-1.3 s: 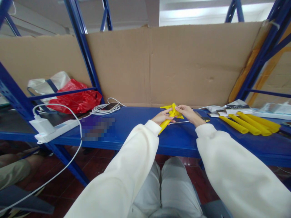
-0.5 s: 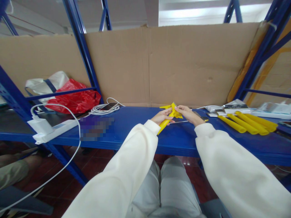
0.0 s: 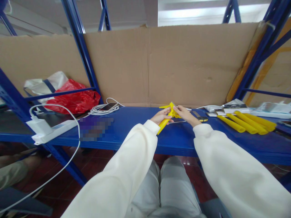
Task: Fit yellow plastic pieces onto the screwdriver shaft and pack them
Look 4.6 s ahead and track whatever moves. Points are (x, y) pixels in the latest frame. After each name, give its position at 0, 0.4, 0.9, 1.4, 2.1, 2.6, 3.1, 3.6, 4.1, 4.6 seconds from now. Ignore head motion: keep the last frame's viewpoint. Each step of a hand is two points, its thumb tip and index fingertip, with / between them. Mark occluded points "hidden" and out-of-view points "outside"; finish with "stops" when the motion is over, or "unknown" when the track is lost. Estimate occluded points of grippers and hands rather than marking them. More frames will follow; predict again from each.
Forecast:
yellow T-shaped plastic scraper: (166, 120) (166, 119) (160, 118) (159, 118) (159, 118) (159, 119) stops
black and yellow screwdriver: (185, 121) (185, 121) (185, 121) (188, 120) (191, 111) (200, 107) (198, 105) stops
left hand: (172, 118)/(174, 105) (172, 117)/(171, 105) (165, 114)/(159, 106) (165, 114)/(158, 106) (163, 116)/(158, 107) (162, 117)/(158, 107) (164, 117)/(160, 107) (165, 117)/(161, 107) stops
right hand: (169, 105)/(174, 111) (174, 103)/(175, 107) (196, 119)/(197, 119) (193, 115)/(198, 113) (200, 101)/(203, 104) (219, 96)/(216, 102) (217, 101)/(212, 101) stops

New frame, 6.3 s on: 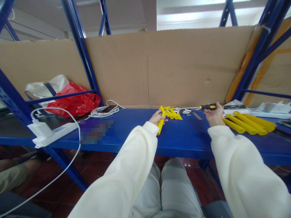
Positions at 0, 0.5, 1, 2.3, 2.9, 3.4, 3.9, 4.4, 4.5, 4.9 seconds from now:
black and yellow screwdriver: (198, 108) (198, 107) hidden hidden (189, 105) stops
left hand: (167, 118)/(163, 108) (167, 118)/(163, 109) (165, 117)/(160, 108) (160, 118)/(156, 108) stops

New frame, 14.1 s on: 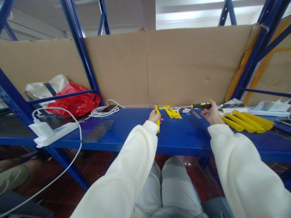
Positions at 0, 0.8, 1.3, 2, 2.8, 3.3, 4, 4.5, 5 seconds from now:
yellow T-shaped plastic scraper: (158, 119) (158, 119) (158, 119) (159, 119) (162, 120) (160, 118) (154, 112) (153, 111) (161, 113)
black and yellow screwdriver: (190, 107) (191, 108) (187, 113) (183, 120) stops
black and white packaging card: hidden hidden hidden hidden hidden (185, 102) (179, 102) (169, 108) (166, 110)
left hand: (161, 117)/(158, 109) (161, 117)/(157, 108) (160, 117)/(159, 110) (162, 115)/(157, 108) (164, 115)/(160, 109) (162, 116)/(158, 111) (151, 105)/(147, 108) (152, 106)/(148, 108) (158, 108)/(155, 107)
right hand: (208, 96)/(209, 105) (208, 102)/(208, 106) unknown

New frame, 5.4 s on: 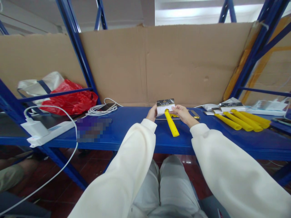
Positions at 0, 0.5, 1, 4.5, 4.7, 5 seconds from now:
left hand: (160, 98)/(163, 102) (162, 106)/(158, 107) (158, 108)/(154, 109) (113, 127)/(104, 121) stops

